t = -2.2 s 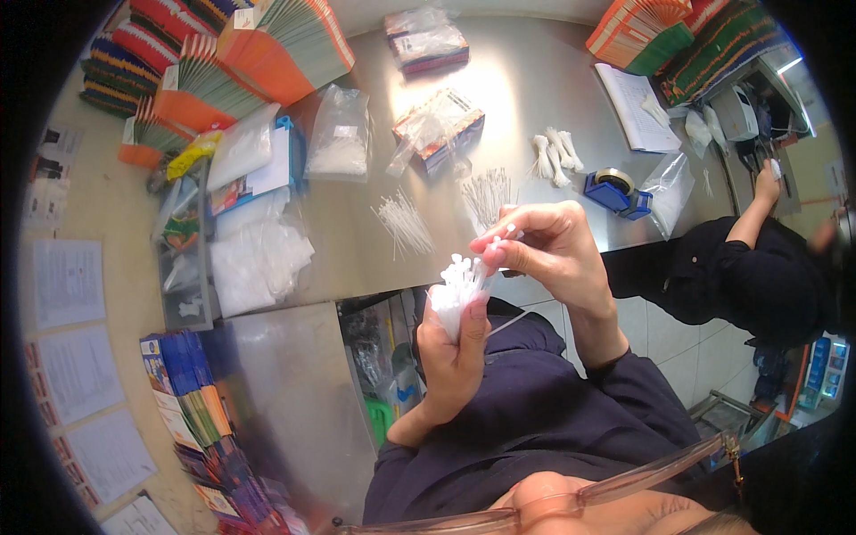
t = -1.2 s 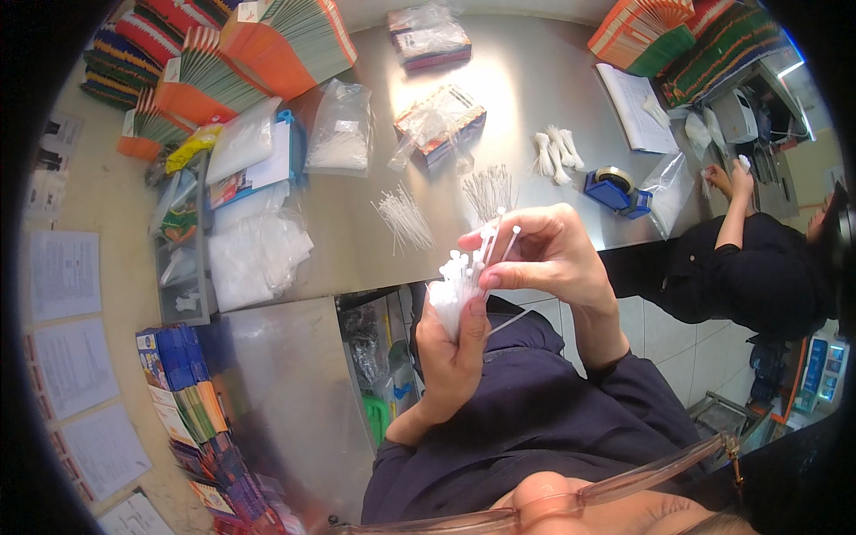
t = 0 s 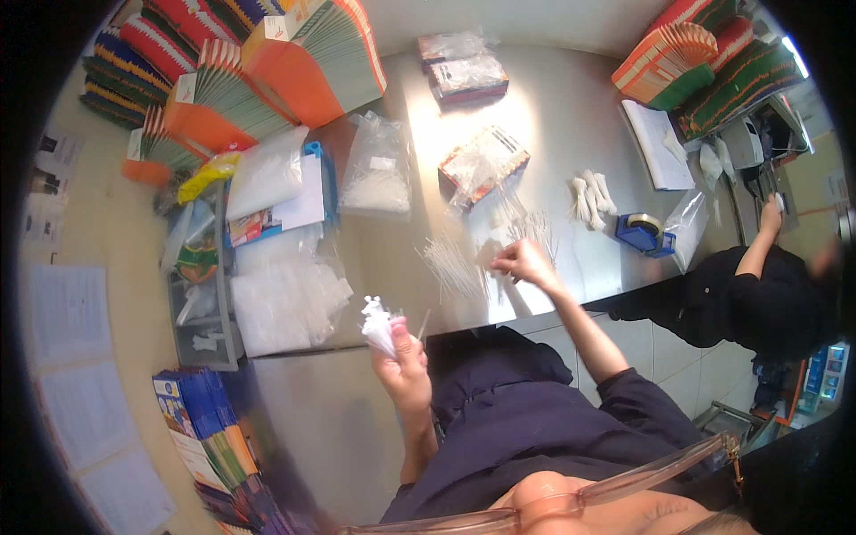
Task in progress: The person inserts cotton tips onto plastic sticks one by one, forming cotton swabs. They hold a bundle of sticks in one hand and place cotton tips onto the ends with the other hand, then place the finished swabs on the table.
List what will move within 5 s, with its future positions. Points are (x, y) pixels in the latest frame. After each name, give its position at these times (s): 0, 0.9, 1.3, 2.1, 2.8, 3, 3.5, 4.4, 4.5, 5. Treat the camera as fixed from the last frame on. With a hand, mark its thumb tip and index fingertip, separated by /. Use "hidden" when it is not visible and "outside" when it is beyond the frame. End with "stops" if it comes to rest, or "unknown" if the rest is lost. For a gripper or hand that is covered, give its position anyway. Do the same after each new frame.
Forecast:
large bundle of white cotton swabs: (379, 326) (373, 245) (398, 427) (612, 303) (663, 259) (663, 258) (664, 263) (660, 282) stops
left hand: (400, 325)/(406, 320) (386, 245)/(400, 262) (543, 396)/(525, 405) (629, 314)/(624, 323) (671, 269)/(667, 262) (677, 268)/(672, 261) (677, 276)/(669, 265) (674, 289)/(665, 283) (673, 291)/(664, 285) (676, 296)/(667, 291)
right hand: (494, 261)/(499, 262) (552, 249)/(564, 238) (593, 240)/(604, 223) (622, 271)/(608, 278) (678, 269)/(671, 253) (681, 264)/(674, 256) (694, 259)/(686, 248) (699, 264)/(692, 255) (699, 266)/(692, 257) (695, 272)/(688, 263)

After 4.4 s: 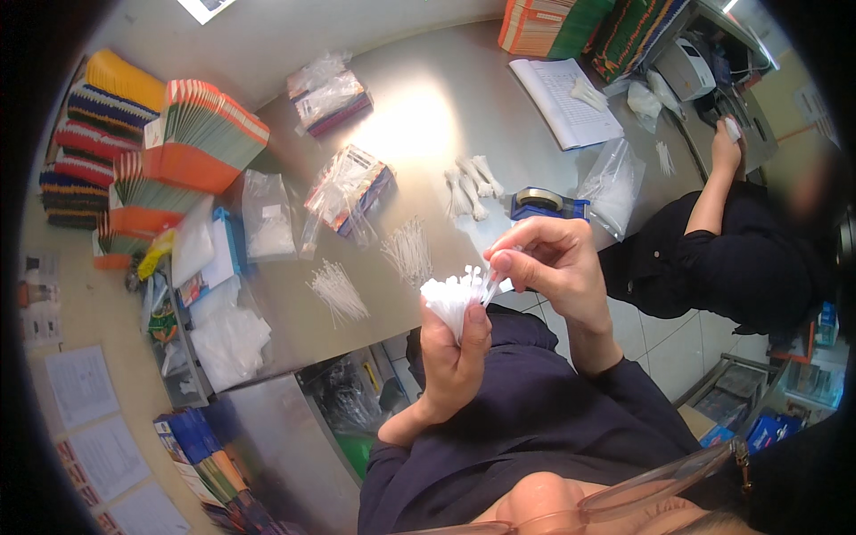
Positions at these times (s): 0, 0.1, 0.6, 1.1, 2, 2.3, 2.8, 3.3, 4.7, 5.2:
large bundle of white cotton swabs: (452, 300) (450, 301) (449, 306) (447, 308) (456, 276) (441, 273) (371, 284) (420, 275) (445, 310) (443, 322)
small bunch of cotton swabs: (494, 277) (492, 278) (507, 269) (508, 271) (489, 243) (480, 220) (476, 246) (474, 261) stops
left hand: (474, 306)/(471, 297) (472, 309)/(470, 300) (472, 317)/(471, 308) (472, 316)/(475, 309) (476, 288)/(475, 276) (453, 285)/(450, 274) (391, 290)/(393, 279) (425, 290)/(440, 276) (461, 321)/(468, 313) unknown
right hand: (495, 268)/(486, 257) (495, 272)/(486, 259) (485, 284)/(476, 271) (477, 298)/(473, 282) (487, 251)/(480, 251) (492, 200)/(482, 208) (477, 255)/(484, 247) (478, 247)/(465, 225) (492, 270)/(470, 249) (479, 288)/(467, 281)

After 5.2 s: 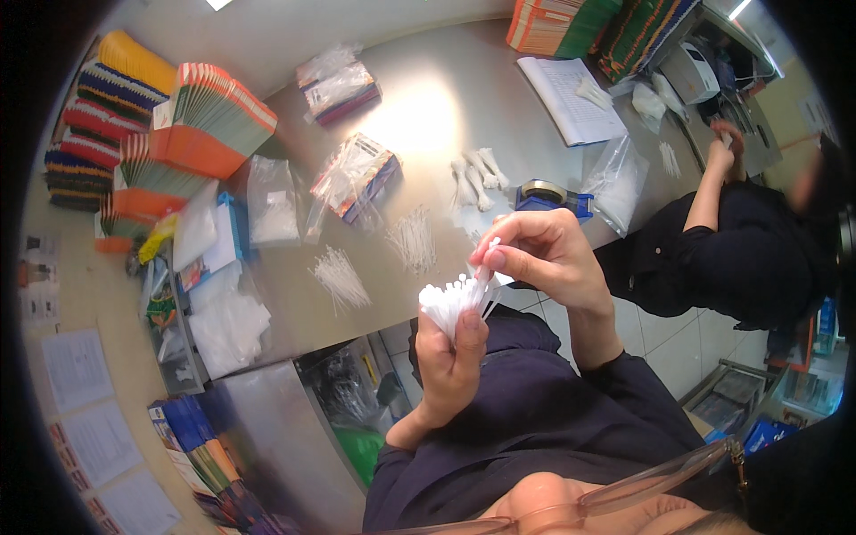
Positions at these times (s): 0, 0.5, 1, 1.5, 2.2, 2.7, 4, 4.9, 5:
large bundle of white cotton swabs: (450, 299) (447, 310) (443, 314) (456, 296) (413, 278) (421, 278) (454, 287) stops
small bunch of cotton swabs: (488, 258) (490, 264) (490, 261) (510, 242) (521, 231) hidden hidden hidden hidden
right hand: (489, 259)/(476, 253) (483, 294)/(470, 279) (479, 294)/(474, 280) (484, 278)/(484, 268) (515, 213)/(518, 215) (506, 209)/(492, 205) (484, 262)/(473, 246) (479, 282)/(480, 270) (479, 283)/(481, 270)

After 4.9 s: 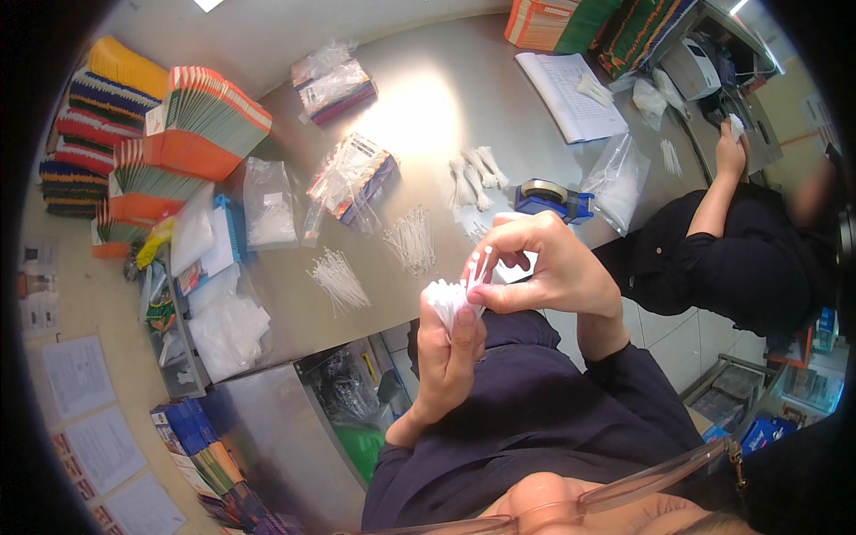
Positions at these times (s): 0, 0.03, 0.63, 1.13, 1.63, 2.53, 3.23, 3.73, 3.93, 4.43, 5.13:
large bundle of white cotton swabs: (447, 300) (447, 300) (445, 301) (448, 311) (458, 309) (460, 290) (467, 274) (414, 269) (405, 272) (482, 294) (464, 282)
small bunch of cotton swabs: (480, 265) (482, 266) (481, 265) (487, 273) (486, 260) (480, 235) (485, 212) (488, 230) hidden hidden hidden
left hand: (462, 310)/(465, 297) (463, 310)/(465, 298) (461, 310)/(464, 300) (464, 323)/(464, 306) (466, 320)/(465, 314) (469, 302)/(475, 296) (477, 284)/(481, 276) (427, 276)/(434, 275) (417, 277)/(425, 272) (507, 289)/(504, 285) (472, 295)/(474, 291)
right hand: (479, 295)/(480, 282) (479, 296)/(481, 283) (472, 299)/(468, 277) (469, 305)/(468, 286) (471, 291)/(469, 275) (469, 245)/(462, 251) (480, 210)/(471, 212) (493, 234)/(495, 229) (505, 230)/(506, 221) (458, 284)/(464, 271) (492, 298)/(485, 259)

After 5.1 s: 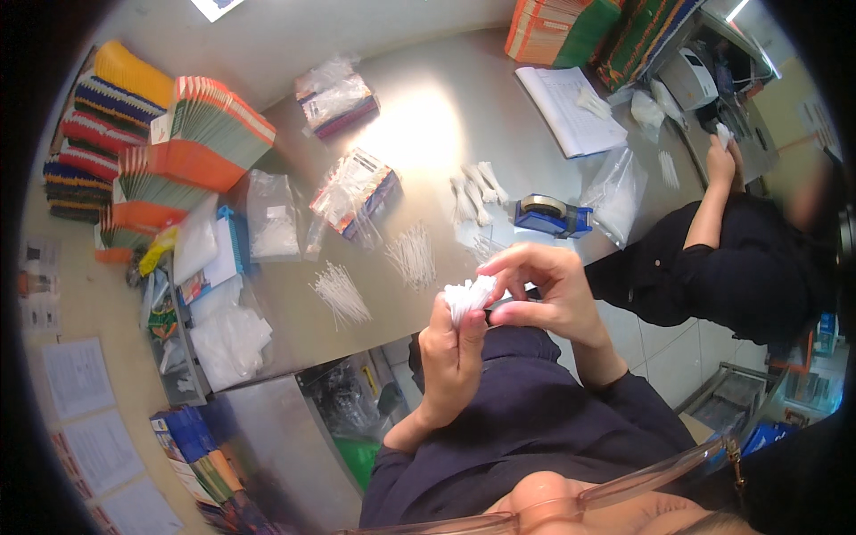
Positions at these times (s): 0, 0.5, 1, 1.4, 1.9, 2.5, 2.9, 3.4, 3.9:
large bundle of white cotton swabs: (464, 297) (456, 302) (444, 318) (445, 327) (446, 329) (447, 326) (447, 325) (452, 325) (453, 304)
small bunch of cotton swabs: hidden hidden (488, 287) (501, 288) (506, 292) (499, 286) (498, 285) (505, 286) (493, 270)
left hand: (472, 309)/(474, 305) (463, 315)/(469, 303) (454, 326)/(461, 319) (462, 328)/(455, 326) (464, 330)/(455, 330) (459, 334)/(458, 330) (456, 335)/(464, 335) (466, 330)/(467, 310) (464, 309)/(470, 309)
right hand: (492, 312)/(484, 274) (493, 289)/(485, 279) (497, 280)/(481, 263) (490, 311)/(477, 295) (492, 310)/(482, 294) (477, 310)/(478, 298) (469, 306)/(465, 290) (464, 315)/(463, 300) (499, 271)/(482, 272)

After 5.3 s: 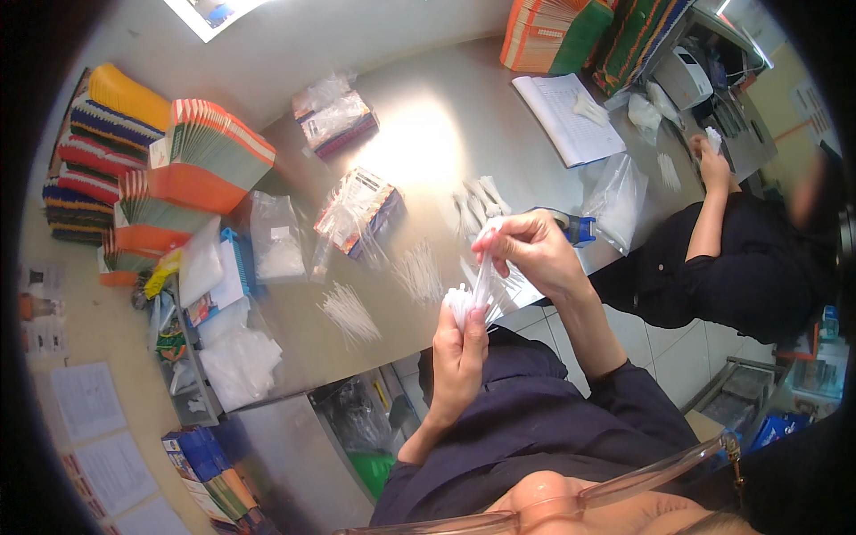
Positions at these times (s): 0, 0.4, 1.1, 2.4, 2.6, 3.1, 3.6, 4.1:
large bundle of white cotton swabs: (463, 304) (440, 312) (441, 307) (466, 326) (470, 329) (474, 331) (471, 329) (475, 337)
small bunch of cotton swabs: (486, 261) (532, 224) hidden hidden hidden hidden hidden hidden
left hand: (475, 311)/(482, 309) (451, 315)/(456, 312) (451, 312)/(461, 308) (463, 340)/(485, 327) (468, 344)/(483, 326) (472, 347)/(486, 328) (473, 343)/(485, 323) (474, 350)/(496, 348)
right hand: (488, 236)/(476, 247) (530, 210)/(527, 216) (512, 231)/(503, 220) (481, 330)/(480, 313) (479, 322)/(483, 312) (487, 320)/(489, 306) (484, 329)/(483, 313) (479, 337)/(475, 319)

